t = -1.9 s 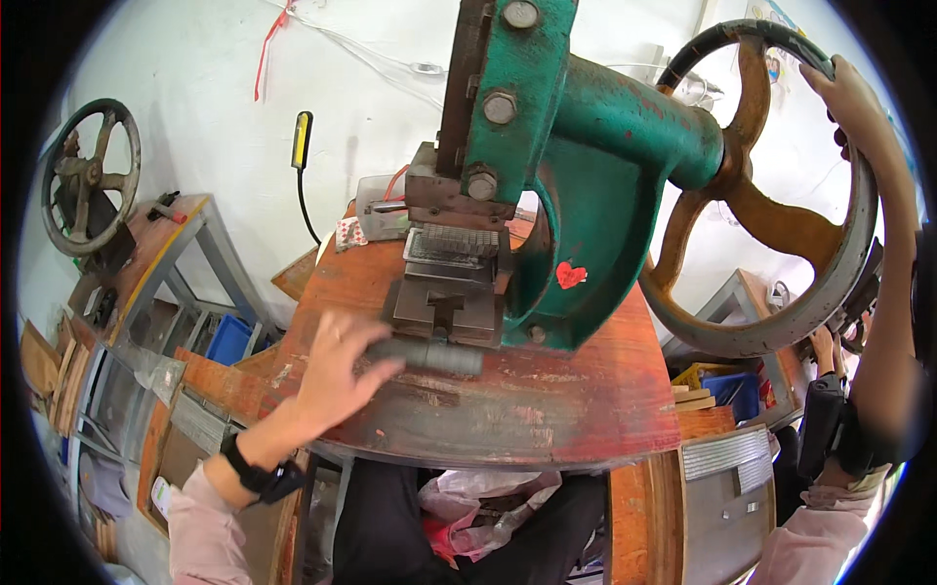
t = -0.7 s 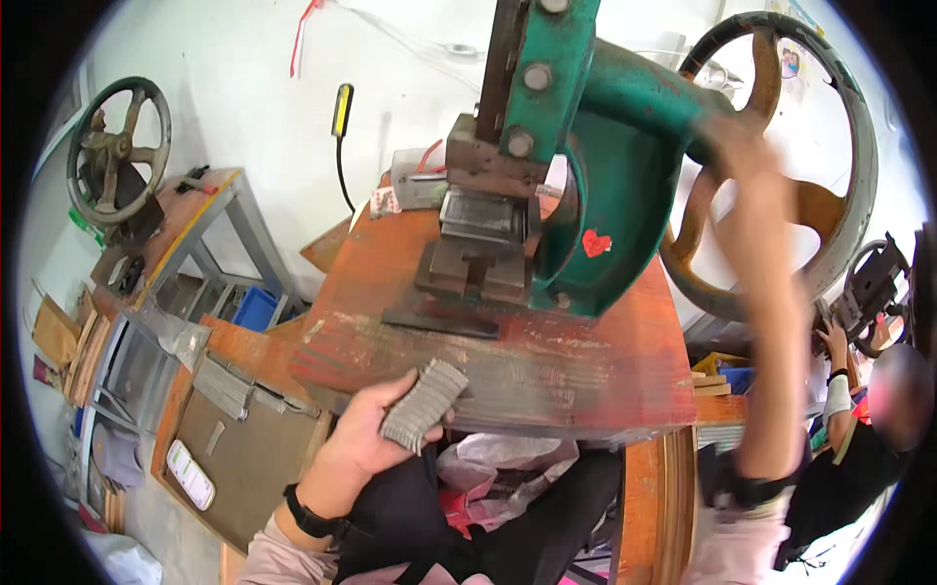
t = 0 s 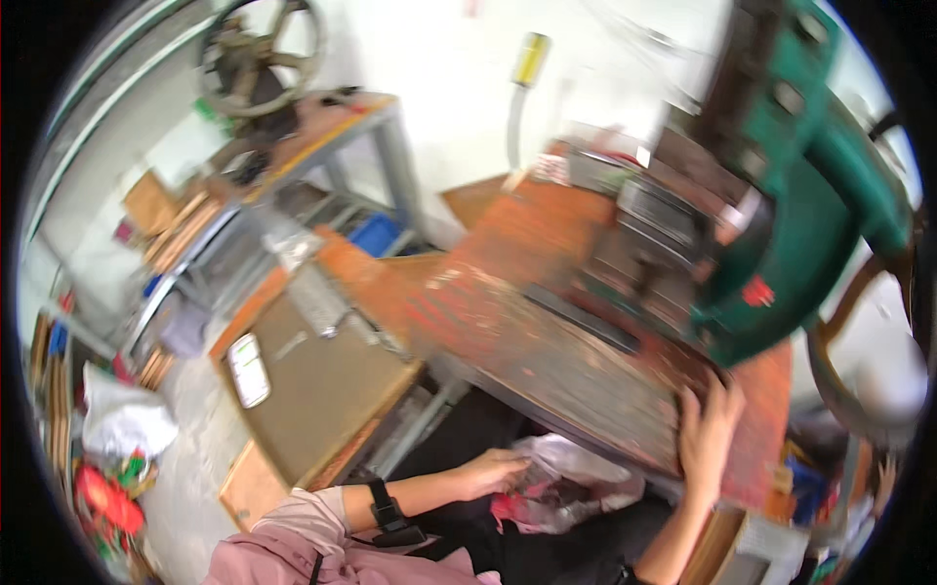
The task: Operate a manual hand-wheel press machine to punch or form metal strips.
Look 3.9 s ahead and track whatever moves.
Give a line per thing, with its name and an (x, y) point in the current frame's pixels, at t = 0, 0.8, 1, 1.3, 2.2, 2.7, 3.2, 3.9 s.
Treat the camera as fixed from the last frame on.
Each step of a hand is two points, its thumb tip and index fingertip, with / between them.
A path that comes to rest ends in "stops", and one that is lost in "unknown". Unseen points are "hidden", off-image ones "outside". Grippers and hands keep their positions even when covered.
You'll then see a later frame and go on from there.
bundle of metal strips: hidden (317, 313) (317, 313) (312, 315) (316, 382) (624, 400) (630, 390) (636, 352)
left hand: (523, 456)/(527, 463) (317, 341)/(321, 331) (331, 347)/(328, 337) (336, 334)/(328, 322) (324, 384)/(318, 373) (583, 405)/(597, 369) (592, 409)/(621, 362) (591, 365)/(624, 297)
right hand: (687, 395)/(711, 373) (708, 391)/(719, 379) (708, 391)/(720, 379) (708, 390)/(718, 380) (697, 391)/(709, 382) (595, 428)/(653, 357) (663, 389)/(675, 355) (630, 381)/(679, 322)

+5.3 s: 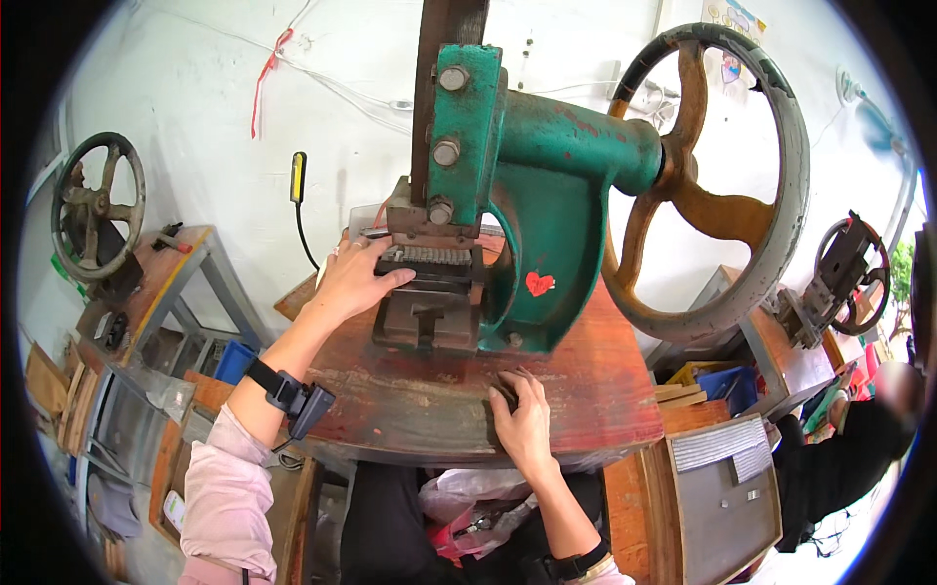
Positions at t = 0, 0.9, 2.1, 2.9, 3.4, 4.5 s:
flat dark metal bar: (425, 272) (429, 278) (414, 273) (403, 391) stops
bundle of metal strips: (432, 256) (432, 256) (432, 256) (432, 256) (457, 263) (451, 504)
left hand: (409, 275)/(389, 248) (419, 284)/(397, 258) (415, 271)/(389, 261) (389, 369)/(388, 333) (450, 281)/(454, 257) (446, 479)/(470, 485)
right hand: (494, 394)/(505, 373) (724, 44)/(746, 69) (756, 208)/(762, 219) unknown

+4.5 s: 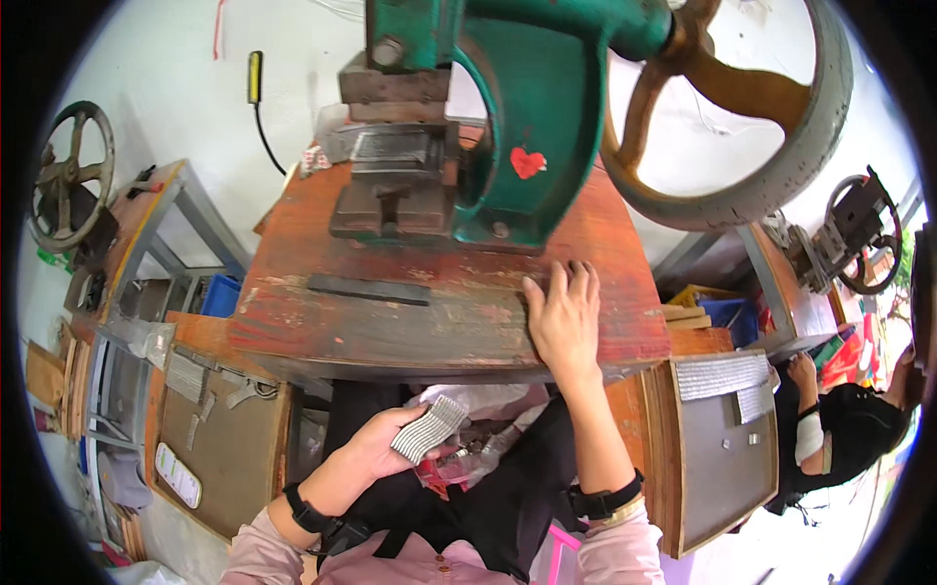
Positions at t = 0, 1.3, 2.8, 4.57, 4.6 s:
flat dark metal bar: (369, 290) (369, 290) (369, 290) (384, 166) (388, 162)
bundle of metal strips: hidden (188, 388) (447, 333) (396, 133) (396, 133)
left hand: (423, 399)/(450, 406) (219, 397)/(199, 385) (430, 362)/(428, 300) (361, 171)/(339, 150) (365, 169)/(340, 149)
right hand: (531, 284)/(563, 263) (551, 279)/(574, 270) (464, 356)/(468, 299) (545, 281)/(554, 266) (543, 281)/(551, 267)

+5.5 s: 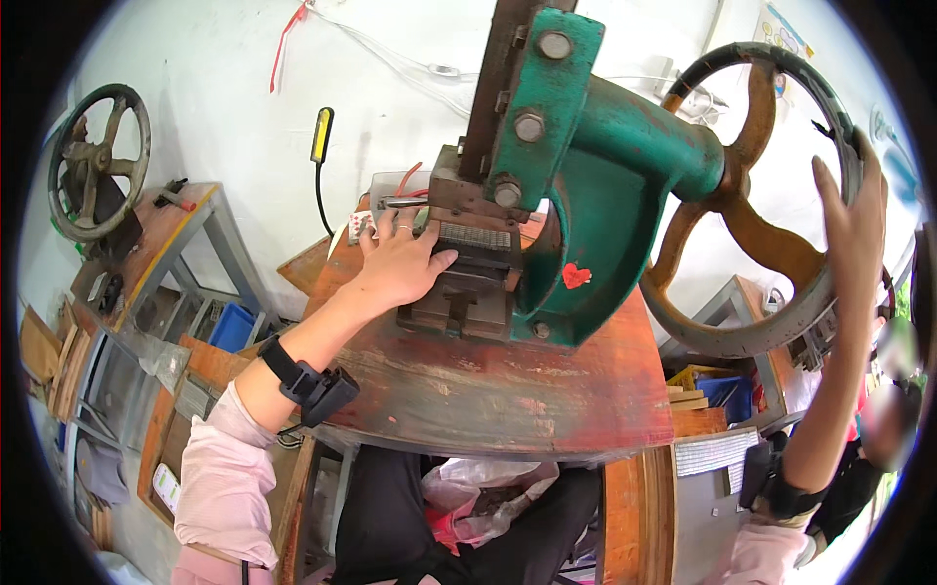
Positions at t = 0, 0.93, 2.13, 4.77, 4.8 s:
flat dark metal bar: (463, 257) (449, 254) (452, 251) (397, 372) (397, 372)
bundle of metal strips: (474, 237) (474, 237) (474, 237) (478, 468) (480, 470)
left hand: (450, 257)/(432, 227) (450, 243)/(393, 234) (435, 240)/(363, 213) (464, 430)/(497, 438) (466, 432)/(499, 440)
right hand: (829, 160)/(856, 137) (804, 231)/(807, 245) (827, 129)/(841, 156) (556, 381)/(571, 364) (552, 381)/(569, 362)

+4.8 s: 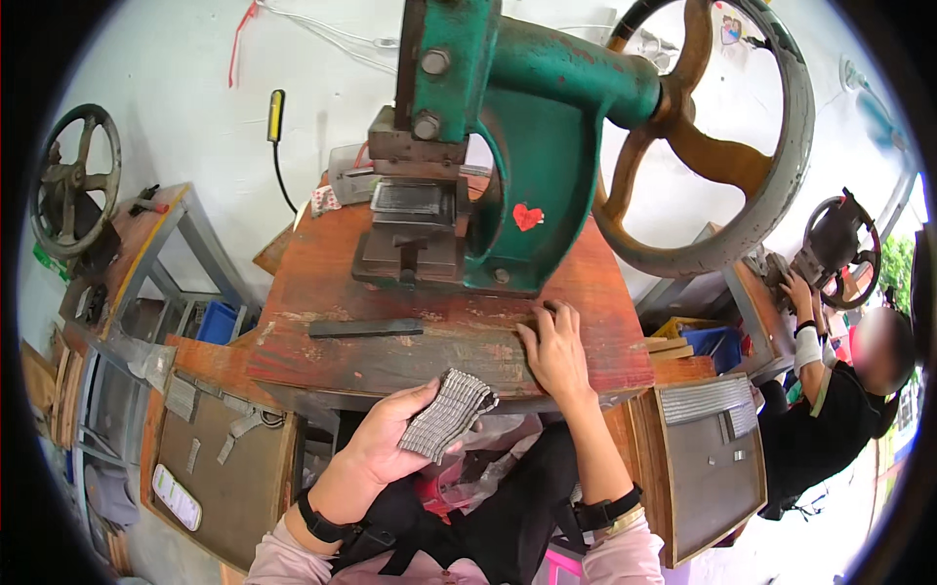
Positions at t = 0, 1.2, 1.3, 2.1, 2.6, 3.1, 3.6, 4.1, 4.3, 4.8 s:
flat dark metal bar: (366, 328) (366, 328) (366, 328) (366, 328) (366, 328) (366, 328) (366, 328) (366, 328) (366, 328) (405, 212)
bundle of metal strips: (180, 399) (180, 399) (180, 399) (216, 421) (221, 390) (449, 363) (416, 271) (419, 188) stops
left hand: (434, 378)/(468, 386) (268, 429)/(264, 424) (229, 422)/(221, 416) (236, 432)/(217, 421) (235, 410)/(233, 397) (430, 384)/(432, 338) (410, 308)/(377, 233) (386, 205)/(351, 149) (356, 311)/(351, 281) (379, 216)/(370, 192)
right hand: (525, 329)/(540, 310) (546, 330)/(550, 314) (548, 329)/(552, 314) (548, 321)/(554, 312) (536, 332)/(544, 314) (454, 384)/(456, 333) (446, 304)/(478, 236) (449, 202)/(479, 173) (448, 232)/(482, 197) (510, 344)/(525, 319)

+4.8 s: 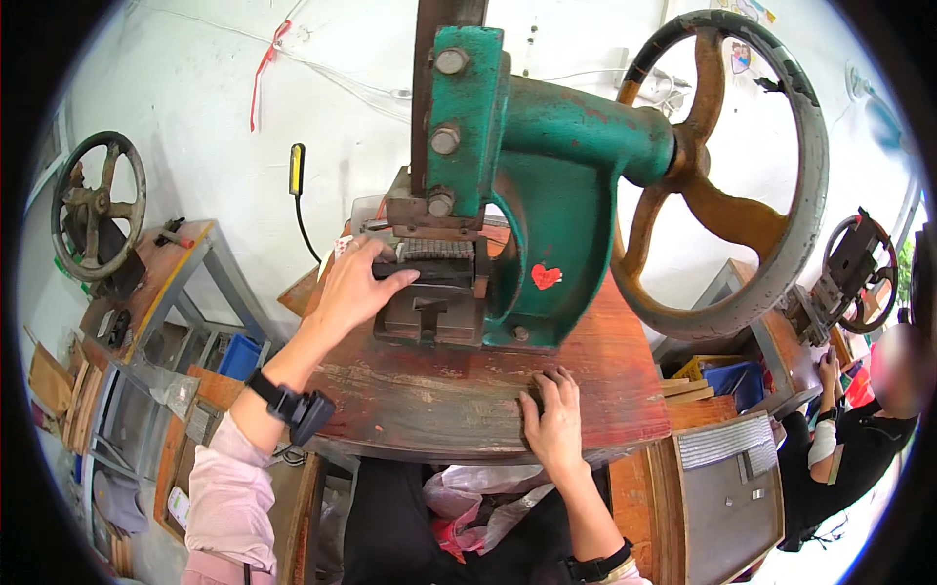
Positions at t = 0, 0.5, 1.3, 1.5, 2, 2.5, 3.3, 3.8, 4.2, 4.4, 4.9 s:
flat dark metal bar: (425, 271) (437, 266) (431, 266) (426, 269) (421, 267) (435, 264) (401, 389) stops
bundle of metal strips: (436, 250) (436, 250) (436, 250) (436, 250) (436, 250) (436, 250) (455, 252) (458, 251) (413, 345) (368, 438) (454, 502)
left hand: (399, 274)/(390, 249) (427, 269)/(410, 245) (431, 263)/(367, 259) (430, 269)/(395, 246) (427, 263)/(399, 248) (421, 259)/(358, 226) (442, 276)/(448, 253) (458, 264)/(458, 244) (414, 334)/(418, 321) (353, 403)/(388, 405) (447, 477)/(466, 481)
right hand: (528, 398)/(543, 374) (545, 393)/(550, 373) (782, 191)/(809, 207) (724, 278)/(760, 270) (756, 251)/(782, 253) (780, 118)/(797, 143) (761, 50)/(789, 58) (751, 47)/(778, 61) (760, 65)/(781, 68) (631, 259)/(641, 220) (540, 385)/(556, 366)

